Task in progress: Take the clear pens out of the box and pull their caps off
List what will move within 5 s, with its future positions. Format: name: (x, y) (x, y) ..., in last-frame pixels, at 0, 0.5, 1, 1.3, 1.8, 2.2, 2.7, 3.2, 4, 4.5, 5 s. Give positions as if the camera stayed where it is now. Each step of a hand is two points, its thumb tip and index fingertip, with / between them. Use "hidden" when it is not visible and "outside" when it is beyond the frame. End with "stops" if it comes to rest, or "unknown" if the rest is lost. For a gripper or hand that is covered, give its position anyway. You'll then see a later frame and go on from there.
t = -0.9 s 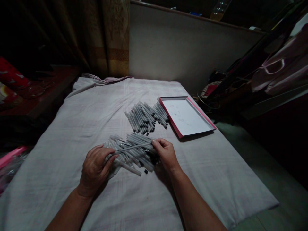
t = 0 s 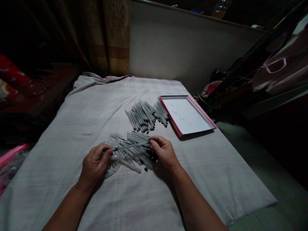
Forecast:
clear grey pen: (130, 147) (130, 147) (121, 143) (120, 144) (114, 142) (111, 139) (127, 151) (122, 150) (122, 150) (121, 152) (136, 149)
left hand: (110, 150)/(110, 150) (110, 149)/(109, 151) (102, 147)/(101, 149) (100, 147)/(100, 149) (93, 144)/(93, 146) (89, 142)/(88, 144) (111, 149)/(110, 152) (108, 144)/(106, 151) (107, 144)/(106, 150) (107, 147)/(110, 147) (90, 138)/(92, 143)
right hand: (149, 142)/(148, 142) (148, 144)/(148, 144) (150, 144)/(149, 144) (146, 149)/(143, 150) (152, 142)/(151, 143) (149, 145)/(149, 148) (142, 149)/(148, 161) (138, 155)/(135, 153) (134, 153)/(140, 156) (130, 155)/(131, 166) (142, 152)/(147, 155)

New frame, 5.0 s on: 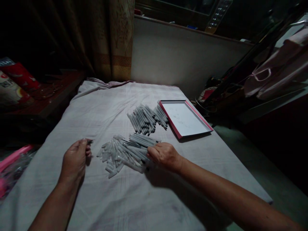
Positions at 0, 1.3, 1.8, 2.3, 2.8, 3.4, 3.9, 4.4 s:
clear grey pen: (138, 150) (127, 122) hidden hidden hidden hidden hidden hidden
clear grey pen: hidden hidden (133, 136) (136, 151) (139, 149) (139, 146) (140, 149) (137, 148)
left hand: (96, 138)/(97, 143) (104, 143)/(106, 142) (105, 144)/(103, 139) (119, 158)/(121, 153) (123, 155)/(124, 152) (124, 153)/(125, 151) (125, 157)/(126, 154) (118, 154)/(121, 158)
right hand: (144, 152)/(148, 155) (133, 129)/(135, 127) (146, 138)/(143, 140) (152, 145)/(152, 148) (154, 146)/(154, 145) (158, 138)/(156, 142) (156, 141)/(158, 151) (153, 145)/(151, 143)

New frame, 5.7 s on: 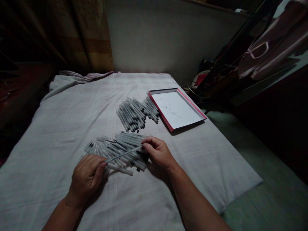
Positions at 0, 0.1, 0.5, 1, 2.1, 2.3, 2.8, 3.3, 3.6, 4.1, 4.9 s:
clear grey pen: (124, 154) (124, 154) (125, 154) (123, 151) (93, 140) (108, 147) (124, 156) (141, 136) (129, 139) hidden hidden
left hand: (103, 163)/(106, 164) (104, 163)/(107, 164) (104, 162)/(106, 165) (102, 161)/(105, 162) (72, 154)/(74, 153) (90, 158)/(92, 155) (108, 162)/(112, 160) (82, 155)/(89, 160) (100, 151)/(101, 146) (95, 152)/(98, 145) (95, 151)/(93, 142)
right hand: (142, 146)/(142, 145) (141, 146)/(142, 146) (142, 146)/(143, 145) (154, 144)/(152, 147) (154, 135)/(154, 140) (148, 141)/(149, 146) (139, 146)/(145, 161) (150, 139)/(149, 144) (142, 142)/(140, 143) (146, 135)/(143, 136) (142, 129)/(140, 130)

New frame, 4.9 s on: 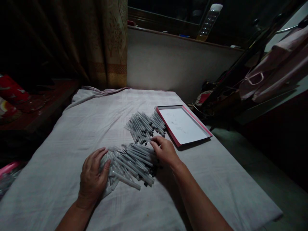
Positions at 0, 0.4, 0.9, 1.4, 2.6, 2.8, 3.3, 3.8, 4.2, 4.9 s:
clear grey pen: (138, 135) (130, 160) (133, 162) (133, 163) (134, 162) (134, 162) (133, 162) (134, 163) (126, 157) (134, 164)
left hand: (108, 160)/(108, 151) (112, 165)/(115, 156) (117, 169)/(119, 163) (114, 170)/(115, 174) (114, 169)/(116, 172) (114, 169)/(116, 172) (114, 170)/(116, 172) (113, 169)/(114, 174) (106, 167)/(107, 172) (114, 170)/(115, 174)
right hand: (151, 142)/(149, 143) (147, 157)/(145, 159) (150, 153)/(152, 158) (152, 157)/(151, 157) (150, 155)/(150, 160) (149, 158)/(149, 155) (150, 157)/(150, 157) (153, 157)/(153, 157) (154, 158)/(152, 159) (151, 158)/(153, 165)

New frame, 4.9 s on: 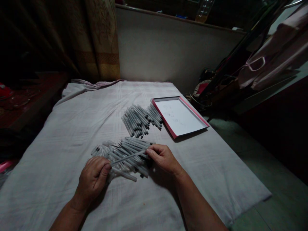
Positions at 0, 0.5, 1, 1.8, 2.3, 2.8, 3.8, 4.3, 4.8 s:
clear grey pen: (128, 157) (95, 146) (126, 157) (141, 142) (131, 147) hidden hidden hidden hidden
clear grey pen: hidden hidden hidden hidden hidden (137, 123) (133, 133) (125, 156) (125, 157)
left hand: (108, 165)/(110, 168) (72, 155)/(75, 157) (105, 163)/(107, 162) unknown
right hand: (146, 151)/(148, 158) (152, 147)/(152, 153) (145, 150)/(152, 164) (152, 145)/(150, 149) (145, 151)/(145, 153) (144, 132)/(144, 132) (149, 139)/(149, 143) (140, 151)/(142, 154) (142, 151)/(139, 150)

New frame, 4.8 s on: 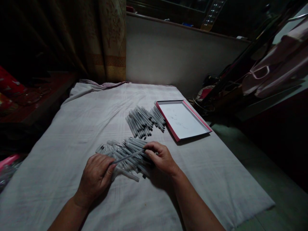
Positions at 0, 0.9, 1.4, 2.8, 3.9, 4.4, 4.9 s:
clear grey pen: (129, 157) (129, 157) (129, 157) (129, 158) (133, 146) (127, 162) (129, 151)
left hand: (113, 164)/(115, 163) (113, 165)/(115, 163) (113, 164)/(115, 163) (113, 165)/(114, 164) (99, 158)/(100, 155) (115, 167)/(116, 167) (107, 145)/(108, 145)
right hand: (146, 151)/(143, 150) (145, 153)/(144, 151) (145, 151)/(144, 152) (145, 151)/(144, 155) (148, 148)/(145, 149) (136, 159)/(139, 167) (140, 154)/(139, 155)

